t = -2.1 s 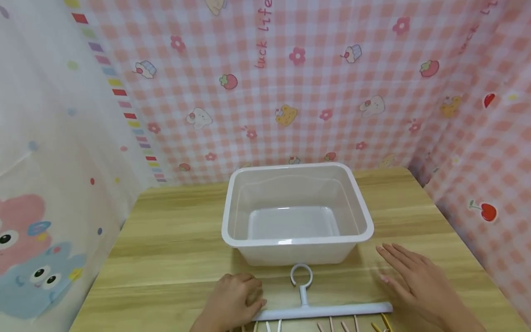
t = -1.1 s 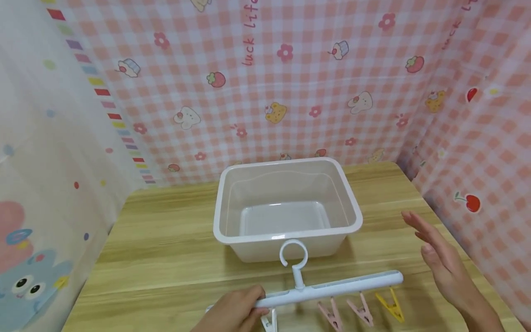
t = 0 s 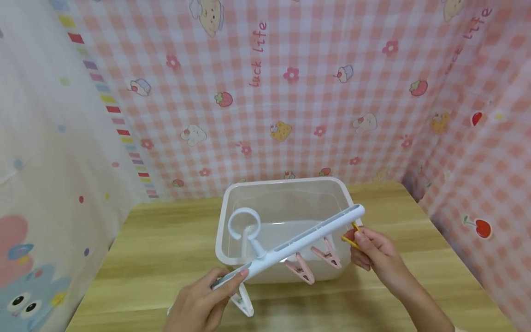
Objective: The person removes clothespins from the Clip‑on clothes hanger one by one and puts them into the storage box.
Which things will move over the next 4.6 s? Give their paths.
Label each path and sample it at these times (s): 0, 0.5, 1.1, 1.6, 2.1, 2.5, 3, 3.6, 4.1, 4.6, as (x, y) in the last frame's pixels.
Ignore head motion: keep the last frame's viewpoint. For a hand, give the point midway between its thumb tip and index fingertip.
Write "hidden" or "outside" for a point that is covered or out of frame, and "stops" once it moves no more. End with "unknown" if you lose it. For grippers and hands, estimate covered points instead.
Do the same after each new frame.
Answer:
white clip-on clothes hanger: (265, 261) (260, 250) (260, 247) (256, 256) (259, 264) (257, 267) (259, 269) (258, 271) (257, 271) (253, 270)
yellow clothespin: (353, 237) (348, 223) (355, 212) (354, 226) (357, 243) (358, 241) (361, 243) (356, 247) (361, 239) (362, 240)
pink clothespin: (328, 255) (322, 241) (322, 240) (322, 249) (324, 261) (322, 266) (323, 269) (324, 272) (324, 271) (320, 268)
pink clothespin: (301, 269) (296, 256) (295, 254) (293, 264) (293, 276) (291, 281) (292, 283) (293, 286) (293, 286) (289, 283)
left hand: (241, 276) (236, 263) (237, 262) (234, 270) (233, 275) (232, 277) (234, 280) (235, 281) (232, 281) (229, 280)
right hand: (346, 235) (341, 224) (346, 211) (344, 229) (347, 241) (344, 239) (347, 242) (345, 246) (354, 238) (355, 238)

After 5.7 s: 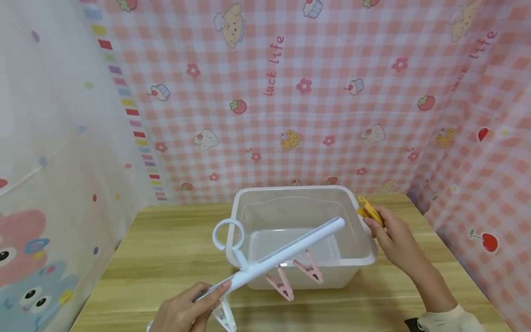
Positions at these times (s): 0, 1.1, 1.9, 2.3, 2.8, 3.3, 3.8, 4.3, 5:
white clip-on clothes hanger: (247, 274) (237, 277) (237, 275) (242, 273) (249, 271) (254, 273) stops
yellow clothespin: (369, 212) (337, 183) (332, 251) stops
pink clothespin: (310, 268) (297, 268) (299, 268) (304, 267) (311, 267) (311, 273) (317, 264) stops
pink clothespin: (282, 284) (270, 286) (272, 285) (276, 283) (283, 282) (289, 286) stops
left hand: (224, 287) (213, 290) (216, 289) (219, 288) (226, 284) stops
right hand: (359, 215) (331, 190) (331, 179) (332, 193) (331, 222) (301, 255) (301, 265) stops

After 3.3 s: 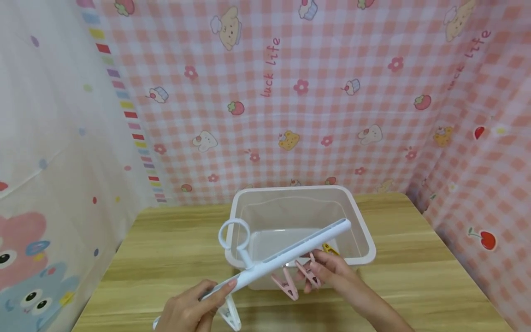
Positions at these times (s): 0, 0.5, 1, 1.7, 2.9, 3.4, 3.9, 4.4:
pink clothespin: (309, 272) (315, 264) (315, 264) (318, 263) (317, 267) (318, 270) (318, 268) (323, 263)
right hand: (299, 254) (299, 264) (301, 266) (304, 263) (304, 270) (306, 272) (306, 268) (310, 264)

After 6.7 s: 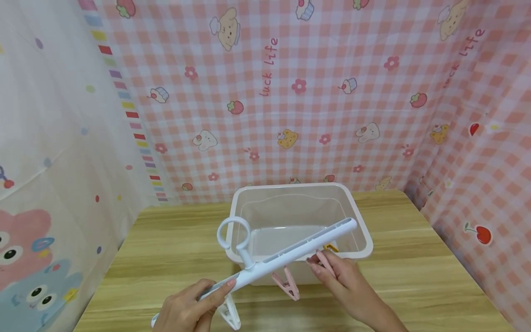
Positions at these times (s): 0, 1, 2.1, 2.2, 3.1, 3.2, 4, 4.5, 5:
white clip-on clothes hanger: (252, 271) (254, 273) (254, 274) (254, 274) (251, 274) (251, 274) (238, 265) (224, 268) (215, 269)
pink clothespin: (322, 262) (319, 255) (315, 265) (315, 266) (316, 256) (315, 253) (320, 238) (327, 212) (317, 187)
pink clothespin: (288, 285) (288, 283) (289, 287) (289, 287) (287, 285) (287, 284) (272, 274) (257, 273) (249, 273)
left hand: (227, 284) (227, 285) (228, 287) (229, 287) (227, 287) (227, 286) (216, 283) (203, 287) (192, 289)
right hand: (307, 261) (317, 253) (308, 269) (308, 270) (314, 254) (317, 252) (329, 240) (342, 219) (334, 195)

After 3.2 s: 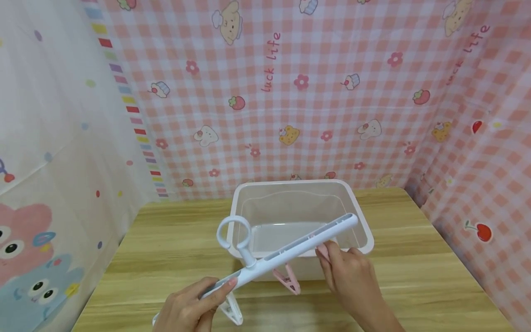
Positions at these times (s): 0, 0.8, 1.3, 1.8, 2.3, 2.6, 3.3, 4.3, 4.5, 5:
white clip-on clothes hanger: (253, 270) (240, 262) (226, 264) (216, 265) (215, 263) (214, 262) (222, 260) (245, 263) stops
pink clothespin: (323, 251) (339, 242) (350, 209) (340, 184) (334, 183) (295, 227) stops
pink clothespin: (289, 280) (274, 270) (258, 270) (250, 269) (249, 268) (248, 267) (254, 266) (276, 270) (279, 266) (280, 266)
left hand: (229, 283) (218, 279) (204, 283) (194, 285) (195, 283) (194, 283) (201, 280) (223, 279) stops
right hand: (319, 249) (331, 237) (343, 216) (336, 192) (329, 189) (329, 175) (326, 183) (268, 262) (268, 265) (269, 267)

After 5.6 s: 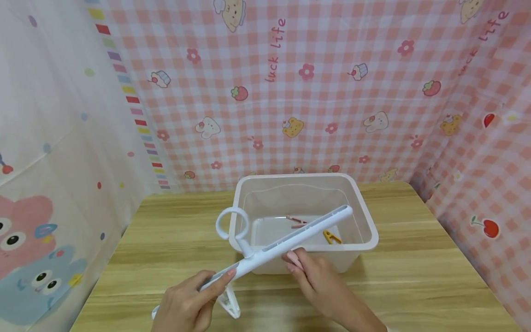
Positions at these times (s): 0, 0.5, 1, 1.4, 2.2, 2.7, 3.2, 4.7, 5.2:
white clip-on clothes hanger: (251, 261) (256, 263) (261, 267) (266, 269) (273, 272) (273, 271) (273, 270) (268, 268) (264, 265)
pink clothespin: (293, 259) (298, 260) (299, 273) (301, 276) (310, 273) (312, 274) (308, 280) (323, 264) (351, 250)
left hand: (227, 276) (231, 278) (236, 279) (243, 280) (253, 281) (249, 282) (247, 281) (245, 279) (239, 277)
right hand: (285, 260) (293, 259) (287, 267) (291, 276) (303, 270) (303, 270) (296, 279) (317, 257) (343, 249)

